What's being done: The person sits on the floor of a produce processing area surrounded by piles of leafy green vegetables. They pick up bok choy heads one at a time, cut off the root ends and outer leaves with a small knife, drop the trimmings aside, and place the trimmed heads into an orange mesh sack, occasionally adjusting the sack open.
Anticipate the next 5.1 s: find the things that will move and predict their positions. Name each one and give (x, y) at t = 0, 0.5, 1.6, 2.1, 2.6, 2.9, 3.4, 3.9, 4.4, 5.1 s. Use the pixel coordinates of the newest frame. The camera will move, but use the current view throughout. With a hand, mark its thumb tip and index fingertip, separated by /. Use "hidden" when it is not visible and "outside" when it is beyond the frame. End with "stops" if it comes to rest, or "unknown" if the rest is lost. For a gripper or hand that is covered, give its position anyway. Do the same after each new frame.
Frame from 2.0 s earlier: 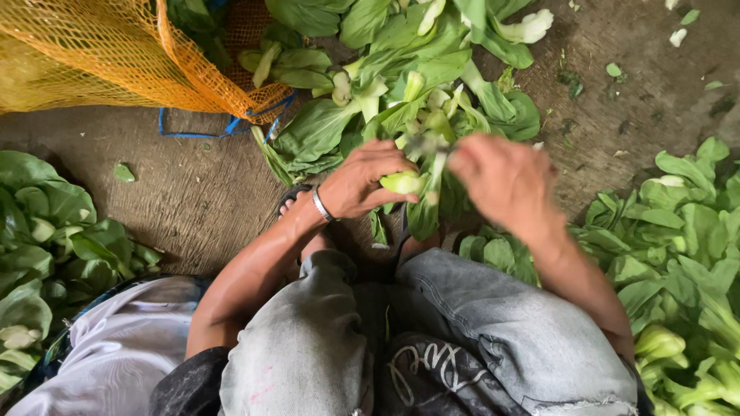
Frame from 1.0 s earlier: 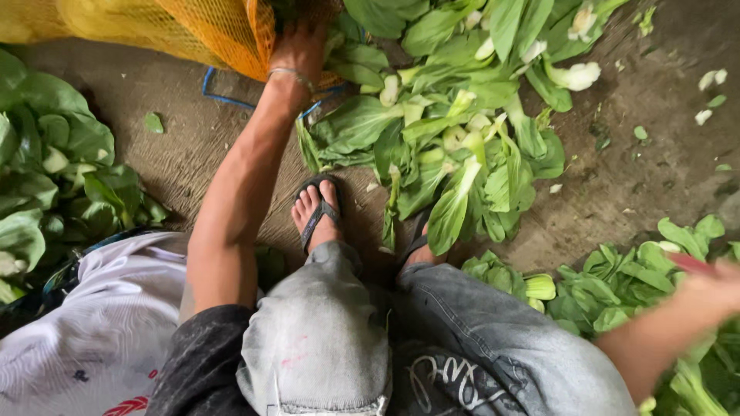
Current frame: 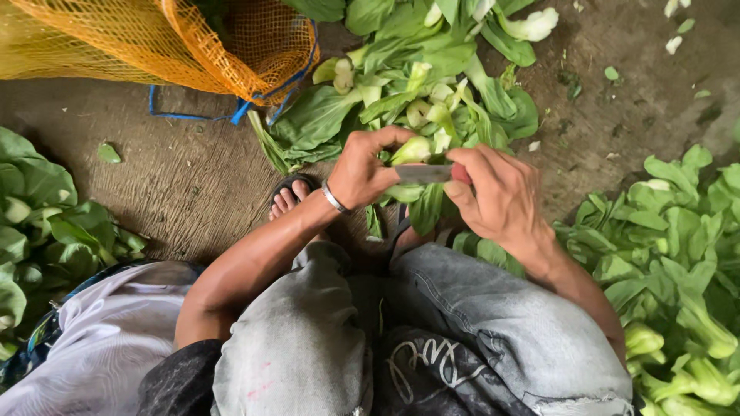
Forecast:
red-handled knife: (449, 173) (434, 176) hidden (605, 209) (623, 164) (573, 168) (461, 177) (456, 183) (490, 152) (426, 209)
small bok choy head: (412, 156) (411, 169) (516, 192) hidden hidden hidden hidden hidden hidden hidden
plump bok choy head: hidden hidden hidden outside (347, 48) (370, 114) (419, 149) (417, 171) (394, 168) (398, 190)
left hand: (421, 170)/(417, 139) (414, 182)/(413, 154) (388, 186)/(382, 169) unknown
right hand: (441, 183)/(453, 152) (422, 187)/(441, 164) (576, 188)/(580, 181) (656, 163)/(683, 158) (598, 149)/(625, 134) (542, 148)/(537, 134) (446, 193)/(474, 158) (439, 196)/(452, 174) (479, 172)/(490, 153) (421, 219)/(447, 202)

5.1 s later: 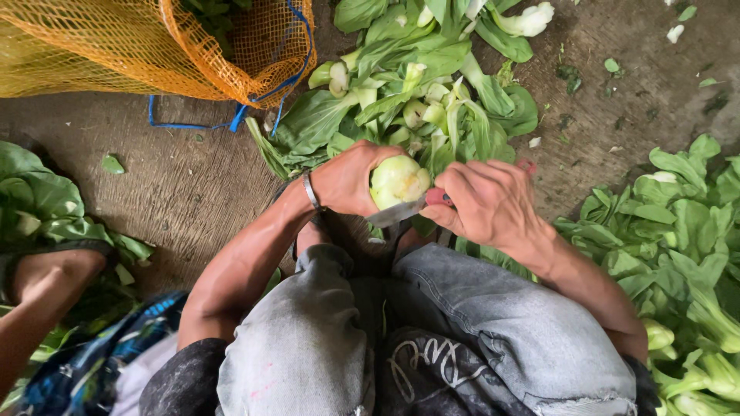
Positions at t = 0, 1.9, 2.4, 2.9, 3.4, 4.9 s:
red-handled knife: (428, 200) (549, 115) (540, 119) (483, 132) (470, 149) (429, 179)
medium bok choy head: hidden hidden outside (411, 127) (411, 150) (396, 164)
right hand: (423, 211)/(450, 192) (535, 109)/(531, 106) (524, 119)/(518, 110) (482, 154)/(459, 128) (443, 181)/(433, 158) (421, 187)/(445, 179)

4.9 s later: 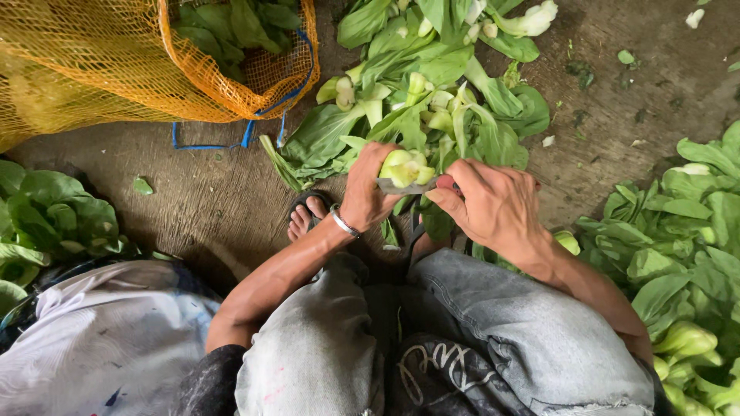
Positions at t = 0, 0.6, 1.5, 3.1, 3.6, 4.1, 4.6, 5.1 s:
red-handled knife: (437, 184) (455, 178) (488, 147) hidden (561, 133) (518, 152) (456, 178) (439, 196)
medium bok choy head: (405, 170) (422, 178) (423, 182) hidden hidden hidden hidden hidden
small bok choy head: hidden hidden hidden hidden hidden (439, 144) (415, 164) (414, 183)
left hand: (415, 183)/(401, 150) (431, 201)/(422, 148) (433, 210)/(422, 158) (251, 30)/(213, 1) outside (410, 169)/(431, 139) (419, 182)/(420, 143) (401, 174)/(412, 159)
right hand: (428, 193)/(454, 183) (422, 198)/(442, 159) (446, 183)/(457, 147) unknown

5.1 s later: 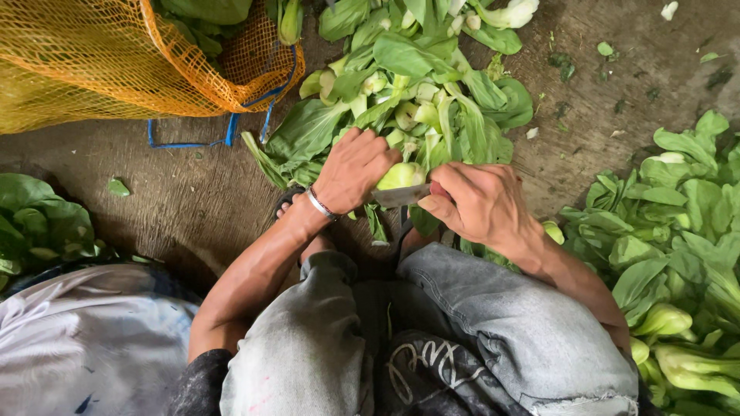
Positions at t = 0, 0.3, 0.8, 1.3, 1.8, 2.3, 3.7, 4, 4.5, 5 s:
red-handled knife: (425, 192) (466, 173) (513, 152) (549, 135) (535, 112) (473, 139) (421, 178) (419, 184) (424, 175) (427, 173)
large bok choy head: hidden hidden hidden hidden (382, 116) (397, 141) (390, 157) (389, 156) (388, 169) (385, 177)
left hand: (387, 170)/(397, 155) (391, 182)/(402, 160) (318, 68)/(307, 45) (212, 9)/outside (349, 106)/(343, 73) (344, 138)/(321, 115) (404, 193)/(393, 121) (395, 188)/(380, 115) (403, 200)/(385, 136) (394, 216)/(386, 152)
right hand: (426, 198)/(447, 187) (461, 163)/(459, 157) unknown

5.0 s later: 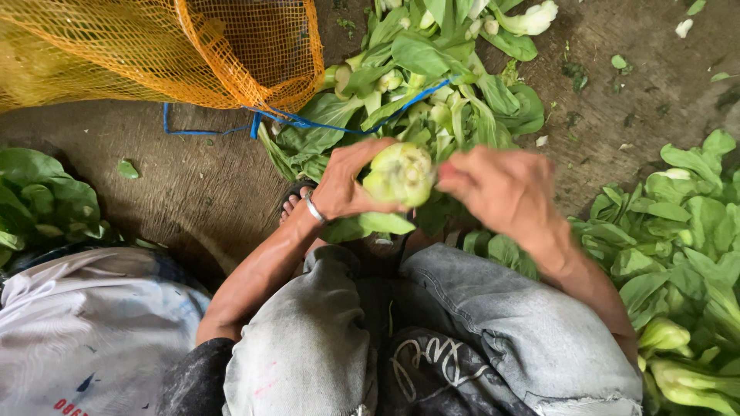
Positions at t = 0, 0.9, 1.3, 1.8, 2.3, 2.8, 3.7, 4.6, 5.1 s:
red-handled knife: (443, 173) (504, 158) (451, 166) (460, 162) (475, 162) (464, 180) (482, 133) (426, 196) (477, 139)
large bok choy head: (399, 176) (409, 173) (401, 159) (402, 142) (424, 153) (413, 156) (377, 180) (398, 175) (401, 190)
left hand: (405, 214)/(402, 150) (412, 212)/(411, 138) (398, 196)/(399, 124) (421, 177)/(382, 104) (428, 190)/(413, 108) (400, 193)/(423, 118) (380, 193)/(396, 130) (398, 199)/(409, 157) (402, 225)/(413, 171)
right hand: (442, 181)/(461, 164) (459, 175)/(480, 108) (428, 191)/(450, 157) (417, 190)/(443, 123) (426, 185)/(452, 135) (443, 191)/(460, 157) (471, 150)/(483, 121) (423, 205)/(456, 187) (483, 146)/(487, 148)

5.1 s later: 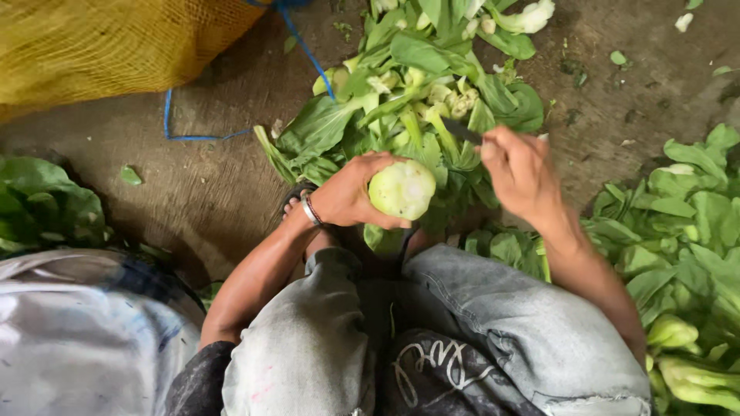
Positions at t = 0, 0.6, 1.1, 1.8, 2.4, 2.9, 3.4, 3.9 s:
red-handled knife: (476, 139) (551, 147) (723, 85) (510, 168) hidden hidden hidden hidden
orange mesh sack: (116, 49) (116, 49) (116, 49) (116, 49) (49, 30) (15, 51) outside (59, 51)
large bok choy head: (401, 191) (461, 156) hidden hidden hidden hidden hidden hidden
left hand: (403, 226)/(413, 172) (401, 208)/(394, 148) (378, 163)/(370, 123) (256, 54)/(240, 17) outside outside outside (300, 39)/(297, 20)
right hand: (482, 145)/(486, 147) (552, 135)/(522, 127) outside/(734, 51) (498, 121)/(492, 106) (468, 139)/(461, 126) (463, 144)/(457, 132) stops

